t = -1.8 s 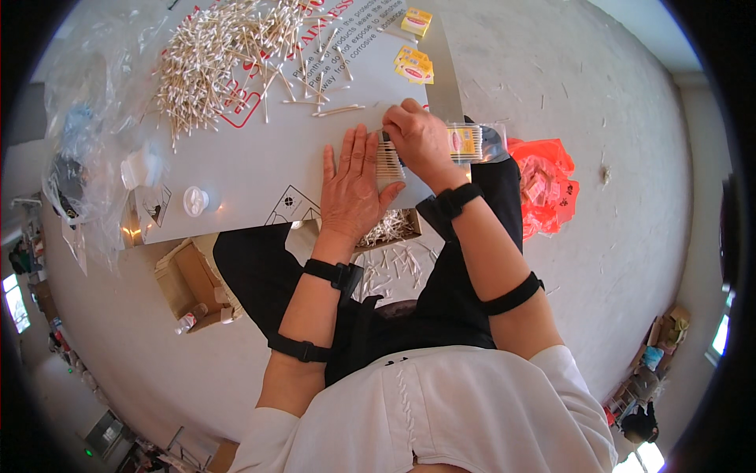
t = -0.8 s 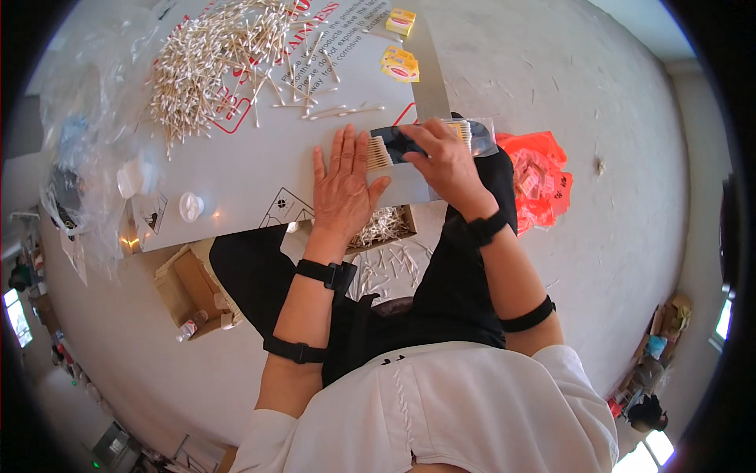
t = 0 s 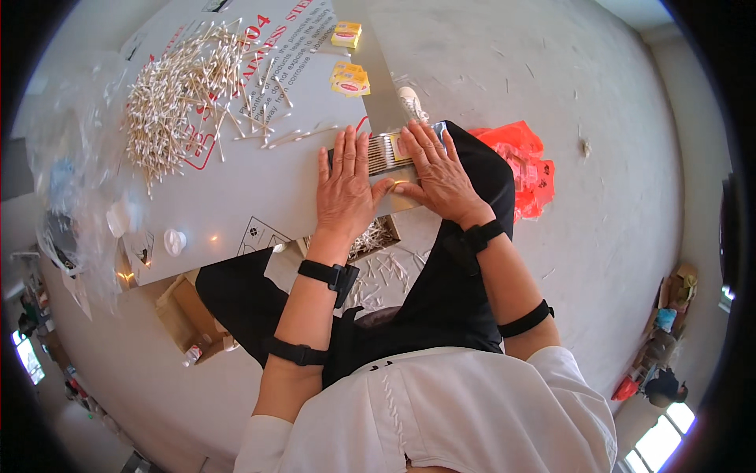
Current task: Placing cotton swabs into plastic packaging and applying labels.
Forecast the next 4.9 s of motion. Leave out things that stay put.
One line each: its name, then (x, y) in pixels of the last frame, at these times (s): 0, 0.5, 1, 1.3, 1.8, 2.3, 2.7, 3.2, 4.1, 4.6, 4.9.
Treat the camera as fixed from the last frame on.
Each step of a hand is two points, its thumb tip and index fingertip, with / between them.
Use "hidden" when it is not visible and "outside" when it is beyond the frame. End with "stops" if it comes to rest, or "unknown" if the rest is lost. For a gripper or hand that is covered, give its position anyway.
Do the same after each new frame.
dark flat plastic card: (345, 156) (354, 156) (364, 156) (361, 158) (364, 162) (366, 167) (352, 172) (350, 168) (341, 167) stops
left hand: (388, 178)/(361, 133) (384, 170)/(364, 129) (369, 148)/(367, 136) (367, 148)/(367, 143) (368, 142)/(367, 137) (368, 142)/(367, 140) (357, 142)/(356, 140) (351, 139)/(354, 136) (326, 192)/(321, 190) (260, 159)/(259, 155) (285, 158)/(279, 156)
right hand: (394, 189)/(407, 131) (419, 158)/(443, 120) (430, 131)/(424, 132) (415, 134)/(415, 132) (415, 132)/(417, 132) (413, 134)/(414, 132) (412, 134)/(414, 133) (414, 135)/(415, 134) (403, 146)/(408, 139) stops

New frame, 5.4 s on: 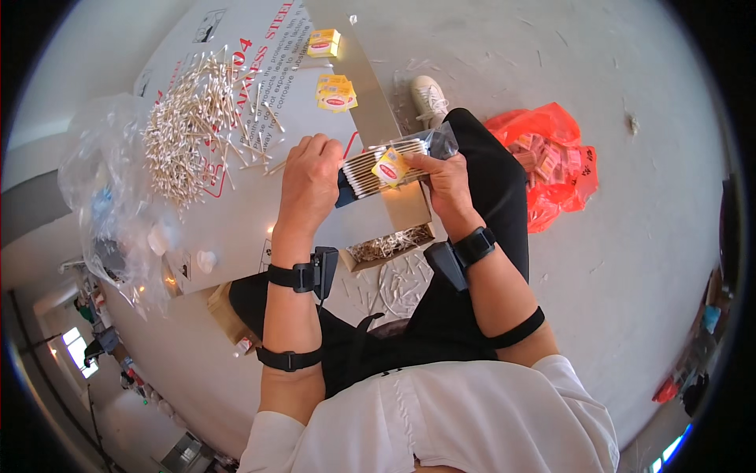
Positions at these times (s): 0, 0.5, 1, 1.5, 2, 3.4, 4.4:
dark flat plastic card: (345, 188) (352, 189) (347, 186) (341, 182) (354, 176) (366, 180) (353, 190)
aligned bunch of cotton swabs: (371, 171) (378, 171) (392, 166) (374, 172) (384, 167) (396, 164) (398, 163)
yellow paper label: (391, 168) (391, 167) (392, 166) (390, 166) (391, 166) (389, 167) (354, 163)
left hand: (338, 160)/(336, 162) (343, 160)/(350, 155) (367, 158)/(374, 150) (337, 176)/(319, 150) (342, 172)/(329, 139) (362, 166)/(361, 164) (334, 160)/(328, 166)
right hand: (407, 154)/(414, 147) (404, 154)/(412, 145) (403, 155)/(411, 146) (431, 131)/(425, 134) (424, 130)/(418, 130) (427, 130)/(414, 135) (426, 131)/(414, 135)

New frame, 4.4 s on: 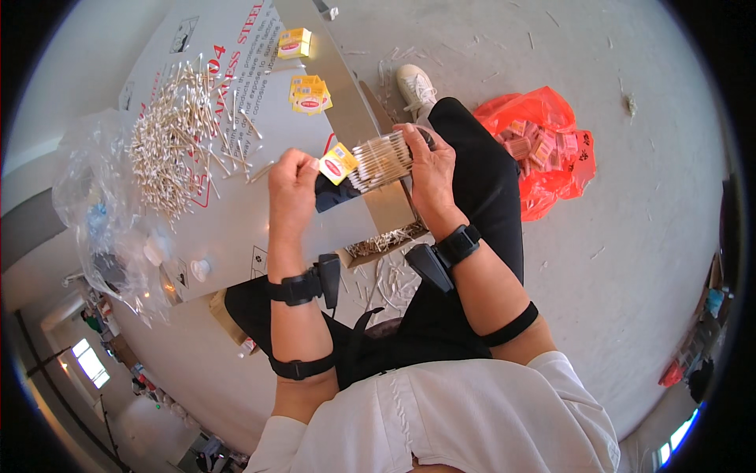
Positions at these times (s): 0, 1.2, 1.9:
dark flat plastic card: (335, 192) (331, 185) (359, 167)
aligned bunch of cotton swabs: (380, 161) (381, 160) (405, 145)
clear plastic swab pouch: (392, 156) (395, 154) (416, 139)
yellow paper label: (337, 163) (313, 119) (333, 104)
left hand: (314, 162)/(309, 168) (307, 123)/(295, 122) (202, 245)/(202, 246)
right hand: (407, 125)/(395, 130) (412, 127)/(404, 128) (446, 116)/(426, 118)

